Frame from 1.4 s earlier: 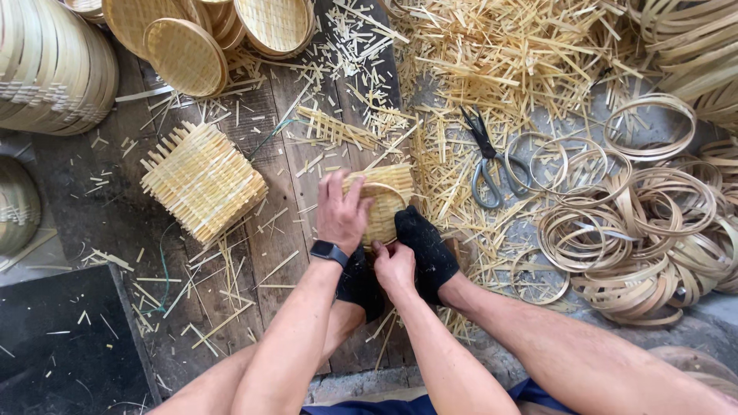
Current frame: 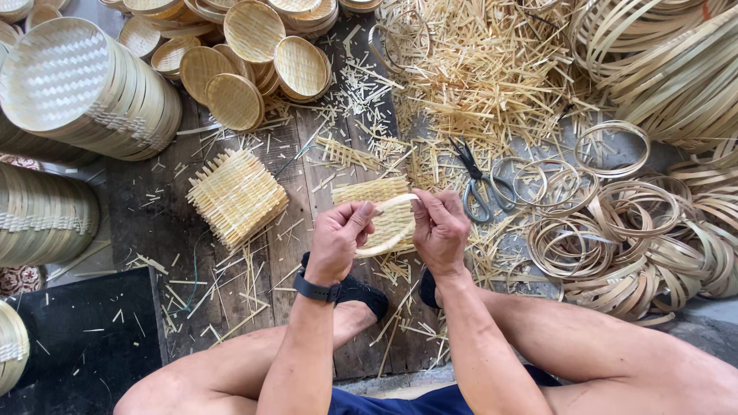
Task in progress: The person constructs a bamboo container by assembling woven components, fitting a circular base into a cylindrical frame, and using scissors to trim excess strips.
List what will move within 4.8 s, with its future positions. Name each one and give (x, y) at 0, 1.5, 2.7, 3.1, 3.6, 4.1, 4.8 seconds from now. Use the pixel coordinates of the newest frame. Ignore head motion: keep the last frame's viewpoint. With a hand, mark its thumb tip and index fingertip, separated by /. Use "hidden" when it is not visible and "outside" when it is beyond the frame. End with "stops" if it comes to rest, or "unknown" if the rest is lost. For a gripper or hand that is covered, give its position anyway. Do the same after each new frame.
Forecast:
thin bamboo ring: (519, 182) hidden (384, 226) (373, 211) (372, 219) stops
left hand: (367, 207)/(378, 211) (364, 157)/(367, 158) (341, 183)/(348, 200) (326, 182)/(331, 192) (338, 213)/(333, 209) stops
right hand: (413, 198)/(416, 187) (504, 139)/(499, 143) (399, 181)/(396, 198) (392, 184)/(391, 187) (392, 198)/(395, 193) (391, 204)/(396, 200) (390, 204)/(395, 200)

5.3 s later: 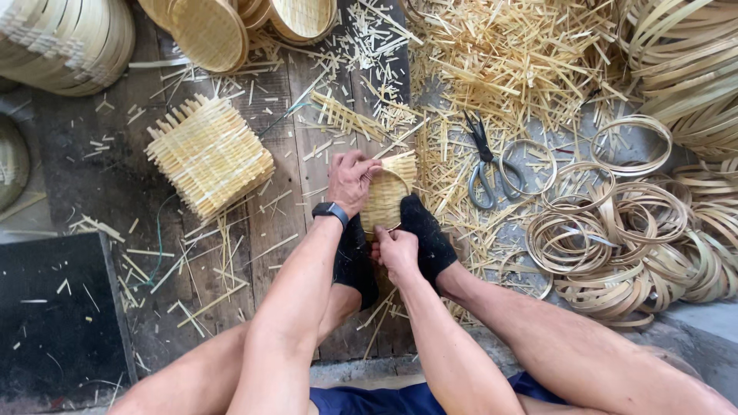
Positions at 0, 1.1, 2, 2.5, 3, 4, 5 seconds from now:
large metal scissors: (485, 157) (485, 157) (491, 158) (489, 202) (464, 183) (450, 177) (443, 178)
woven bamboo mat: (385, 196) (382, 196) (401, 178) (407, 175) (406, 177) (404, 180) hidden
left hand: (378, 166)/(379, 161) (383, 174)/(379, 162) (418, 198)/(407, 173) (421, 199)/(398, 159) (419, 202)/(399, 166) (411, 195)/(405, 159) (417, 203)/(421, 171)
right hand: (374, 224)/(374, 239) (429, 151)/(433, 158) (492, 192)/(513, 171) (486, 221)/(502, 215) (471, 198)/(486, 188) (464, 196)/(477, 177) (470, 182)/(475, 180)

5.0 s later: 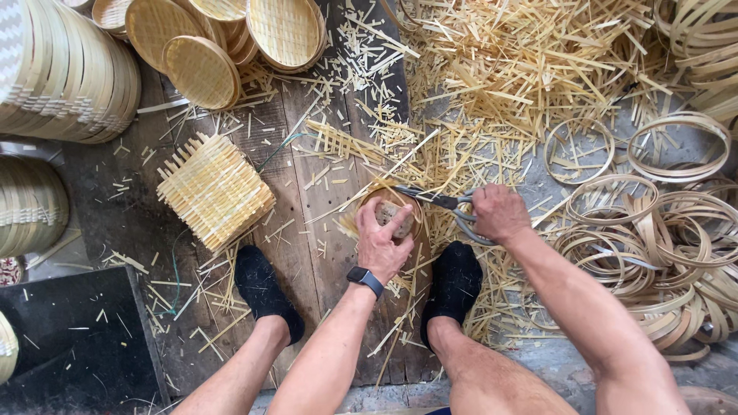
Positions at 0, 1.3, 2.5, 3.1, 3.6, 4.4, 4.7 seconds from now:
large metal scissors: (447, 203) (440, 202) (446, 205) (498, 180) stops
thin bamboo ring: hidden hidden hidden (400, 226) (403, 237) (391, 230) (380, 237)
round wooden mold with block handle: (389, 217) (393, 216) (395, 221) (399, 228) (400, 236) (411, 243) (417, 248)
left hand: (410, 238)/(410, 207) (403, 235)/(384, 197) (402, 246)/(416, 223) (386, 199)/(382, 194) (380, 204)/(380, 203) (385, 238)/(383, 226) (356, 209)/(366, 222)
right hand: (479, 206)/(484, 204) (463, 215)/(476, 206) (469, 214)/(481, 206) (448, 217)/(456, 203) (424, 222)/(426, 224) (399, 256)/(421, 235) (416, 256)/(425, 246)

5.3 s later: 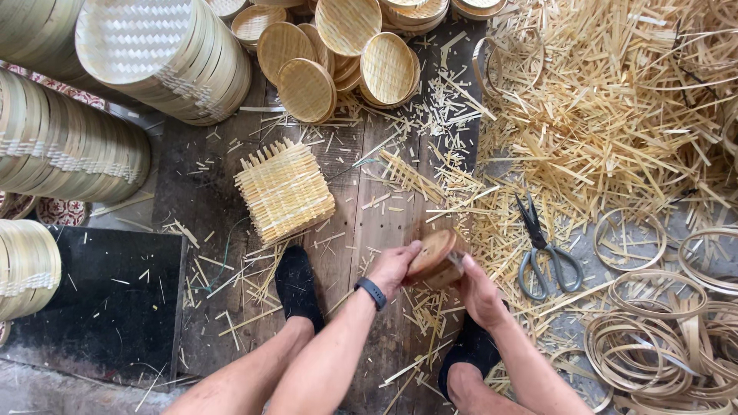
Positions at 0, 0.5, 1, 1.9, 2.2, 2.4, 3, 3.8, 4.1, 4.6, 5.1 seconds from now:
woven bamboo mat: (284, 190) (285, 181) (414, 245) (434, 246) stops
thin bamboo ring: (630, 239) (630, 239) (630, 239) (630, 239) (616, 214) (578, 242) (458, 330) (474, 249) (474, 271) (438, 235) (433, 236)
left hand: (422, 240)/(423, 249) (307, 217)/(296, 192) (424, 284)/(426, 277) (399, 237)/(375, 218) (410, 221)/(404, 214) (439, 218)/(445, 225) (450, 241)/(442, 283) (436, 216)/(445, 236) (450, 237)/(437, 250) (408, 223)/(406, 218) (405, 231)/(399, 225)
right hand: (464, 261)/(444, 247) (449, 267)/(444, 270) (467, 256)/(455, 255) (612, 252)/(632, 241) (594, 241)/(592, 239) (473, 311)/(471, 301) (451, 291)/(447, 279) (547, 247)/(517, 259) (511, 254)/(499, 277) (475, 237)/(480, 232) (467, 240)/(471, 233)

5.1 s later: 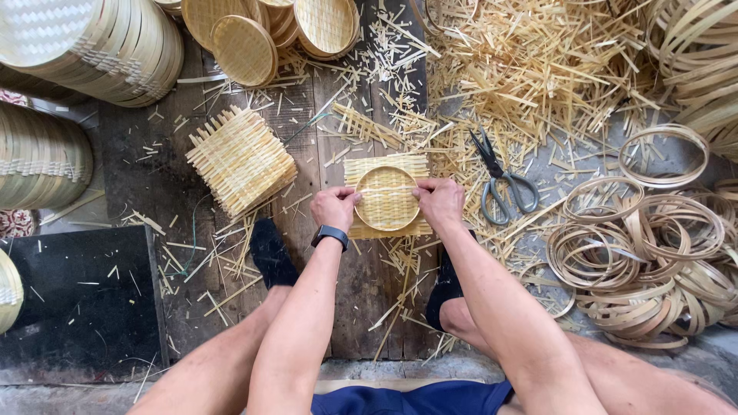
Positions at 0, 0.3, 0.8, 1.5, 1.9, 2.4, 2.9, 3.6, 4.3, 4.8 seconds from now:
large metal scissors: (496, 172) (496, 172) (496, 172) (496, 172) (496, 172) (496, 172) (496, 172) (496, 210) (463, 190) (462, 190)
woven bamboo mat: (387, 196) (387, 196) (387, 196) (395, 193) (394, 191) (393, 196) (406, 181) (417, 185) (415, 190) hidden
left hand: (357, 195)/(350, 190) (357, 196)/(351, 193) (357, 198)/(351, 193) (394, 162)/(391, 163) (394, 158)/(387, 163) (399, 174)/(395, 163) (407, 231)/(402, 216) (423, 208)/(411, 169) (417, 216)/(413, 176) (420, 216)/(408, 177)
right hand: (416, 191)/(419, 184) (417, 188)/(419, 182) (415, 186)/(419, 181) (388, 222)/(389, 238) (405, 204)/(407, 215) (428, 165)/(433, 182) (524, 200)/(533, 193) (482, 229)/(500, 223) (476, 200)/(490, 195) (476, 203)/(492, 198)

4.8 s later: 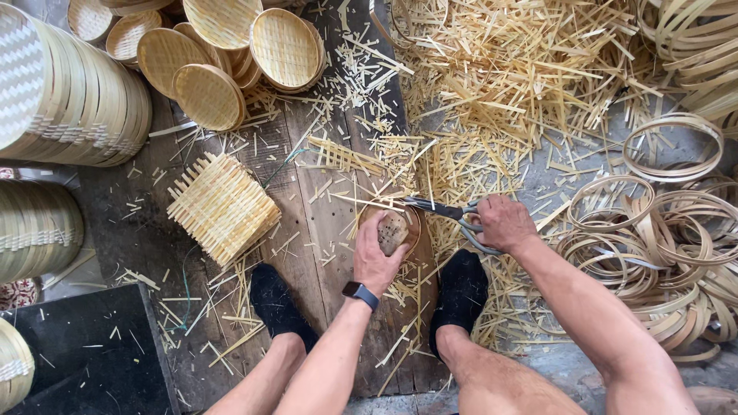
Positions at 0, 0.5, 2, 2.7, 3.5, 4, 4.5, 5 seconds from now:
large metal scissors: (452, 212) (443, 213) (446, 211) (444, 207) (491, 189) stops
round wooden mold with block handle: (391, 229) (395, 235) (387, 228) (389, 226) (398, 246) (394, 235) (416, 243) (414, 248)
woven bamboo mat: hidden hidden hidden hidden hidden hidden (407, 233) (390, 246)
thin bamboo ring: hidden hidden hidden hidden (396, 246) (394, 237) (407, 231) (390, 245)
left hand: (405, 250)/(387, 212) (392, 254)/(402, 224) (382, 245)/(387, 214) (398, 250)/(407, 223) (384, 214)/(382, 212) (378, 246)/(385, 244) (399, 228)/(400, 217) (404, 206)/(406, 214)
right hand: (470, 223)/(488, 215) (460, 228)/(477, 208) (469, 219)/(480, 213) (474, 219)/(480, 216) (423, 227)/(426, 233) (418, 241)/(422, 249) (406, 254)/(423, 245) (420, 248)/(422, 251)

